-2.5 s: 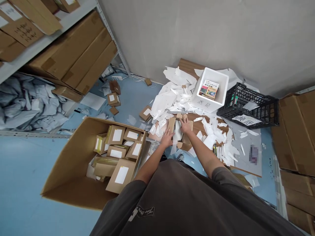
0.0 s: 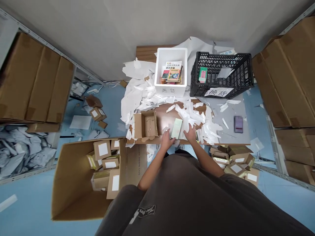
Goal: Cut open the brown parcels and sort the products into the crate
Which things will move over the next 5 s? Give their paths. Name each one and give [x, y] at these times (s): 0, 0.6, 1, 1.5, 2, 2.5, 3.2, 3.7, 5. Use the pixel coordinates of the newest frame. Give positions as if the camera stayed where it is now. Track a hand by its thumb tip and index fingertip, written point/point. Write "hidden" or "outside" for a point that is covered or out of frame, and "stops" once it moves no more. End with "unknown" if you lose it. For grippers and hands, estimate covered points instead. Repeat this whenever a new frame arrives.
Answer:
pink tumbler: hidden hidden hidden hidden hidden hidden [180, 128] [180, 125] [196, 109]
left hand: [174, 138]/[170, 129] [173, 135]/[174, 127] [178, 134]/[180, 124] [178, 120]/[180, 114] [176, 129]/[180, 122] [181, 134]/[180, 123] [181, 134]/[182, 123] [180, 133]/[179, 123] [195, 130]/[188, 101]
right hand: [185, 131]/[189, 123] [178, 134]/[173, 125] [179, 131]/[180, 124] [179, 132]/[179, 123] [179, 132]/[179, 123] [183, 126]/[186, 117] [183, 133]/[178, 127] [183, 130]/[179, 122] [191, 114]/[200, 87]

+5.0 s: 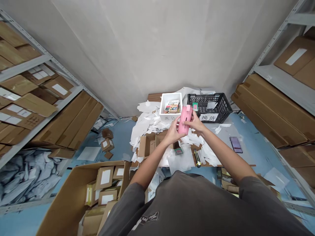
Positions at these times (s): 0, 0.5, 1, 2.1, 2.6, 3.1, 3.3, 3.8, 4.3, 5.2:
pink tumbler: [185, 120] [187, 118] [188, 119] [188, 121] [184, 122] [183, 126] [183, 127] [174, 135] [175, 140] hidden
left hand: [187, 134]/[179, 115] [189, 134]/[181, 116] [192, 136]/[182, 117] [192, 137]/[181, 117] [190, 138]/[179, 118] [185, 143]/[182, 121] [176, 125]/[170, 114] [177, 131]/[171, 120] [175, 141]/[172, 132] [176, 146]/[175, 145]
right hand: [182, 123]/[187, 108] [184, 125]/[191, 106] [186, 128]/[194, 109] [185, 130]/[192, 111] [182, 130]/[188, 112] [180, 133]/[186, 114] [180, 134]/[188, 116] [177, 143]/[177, 129] [182, 146]/[182, 147] [184, 148]/[186, 149]

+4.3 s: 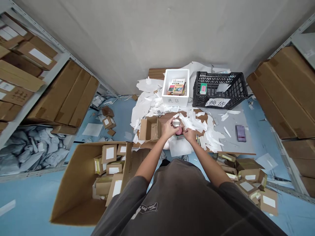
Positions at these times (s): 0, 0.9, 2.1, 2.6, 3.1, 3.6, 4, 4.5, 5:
green and white product box: [180, 136] [180, 135] [180, 133] [181, 134] [180, 132] [183, 130] [181, 126] [182, 108] [214, 87]
left hand: [178, 128]/[175, 118] [177, 132]/[176, 130] [178, 136]/[179, 131] [178, 139]/[179, 134] [179, 136]/[177, 127] [181, 135]/[178, 125] [179, 133]/[176, 122] [177, 117]/[175, 106] [214, 91]/[211, 84]
right hand: [184, 132]/[184, 133] [185, 134]/[187, 136] [182, 134]/[183, 130] [183, 138]/[181, 136] [182, 135]/[185, 128] [181, 133]/[185, 125] [179, 130]/[183, 121] [179, 113]/[185, 104] [216, 88]/[221, 84]

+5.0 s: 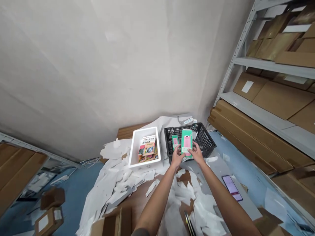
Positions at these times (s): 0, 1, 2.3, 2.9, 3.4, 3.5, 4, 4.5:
open brown cardboard box: [113, 224] [113, 224] outside [192, 205] outside outside hidden hidden
green and white product box: [187, 142] [197, 140] stops
left hand: [187, 154]/[181, 145] [174, 158]/[173, 152] outside outside outside outside outside outside
right hand: [188, 150]/[191, 142] [179, 156]/[181, 150] outside outside outside outside outside outside

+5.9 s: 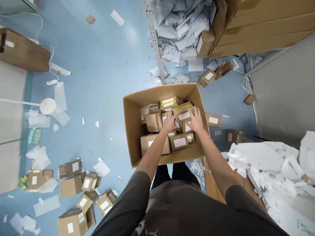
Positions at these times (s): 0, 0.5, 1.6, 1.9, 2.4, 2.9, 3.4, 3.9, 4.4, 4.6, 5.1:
brown parcel with shiny yellow tape: [184, 113] [183, 111] [176, 140] [176, 152] [218, 195] [243, 213] [239, 208] [250, 216] [255, 218] [250, 220] [239, 209]
left hand: [177, 127]/[175, 114] [181, 117]/[179, 106] [168, 144]/[174, 131] [164, 154]/[174, 143] [204, 192]/[229, 195] [218, 209]/[235, 206] [223, 213]/[237, 208] [259, 224]/[263, 208] [242, 217]/[259, 220] [264, 226]/[273, 221] [228, 206]/[243, 202]
right hand: [186, 123]/[188, 108] [185, 114]/[183, 102] [183, 142]/[178, 128] [184, 157]/[181, 141] [215, 201]/[233, 197] [235, 212]/[249, 220] [222, 214]/[239, 212] [265, 234]/[268, 230] [243, 226]/[254, 223] outside/[269, 234] [231, 218]/[247, 217]

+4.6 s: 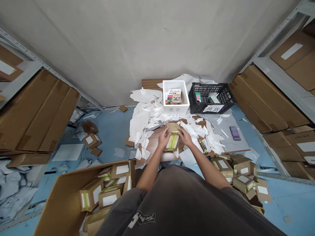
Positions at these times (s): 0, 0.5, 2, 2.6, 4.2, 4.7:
yellow and black utility knife: [202, 146] [202, 146] [202, 146] [200, 144] [172, 131] [176, 137]
left hand: [170, 134]/[168, 128] [170, 149]/[168, 138] [171, 142]/[166, 130] [167, 148]/[164, 130] [175, 146]/[170, 132] [174, 147]/[170, 132]
right hand: [179, 133]/[177, 129] [179, 147]/[177, 136] [177, 138]/[176, 130] [203, 148]/[203, 142] [169, 138]/[170, 131] [175, 143]/[174, 136]

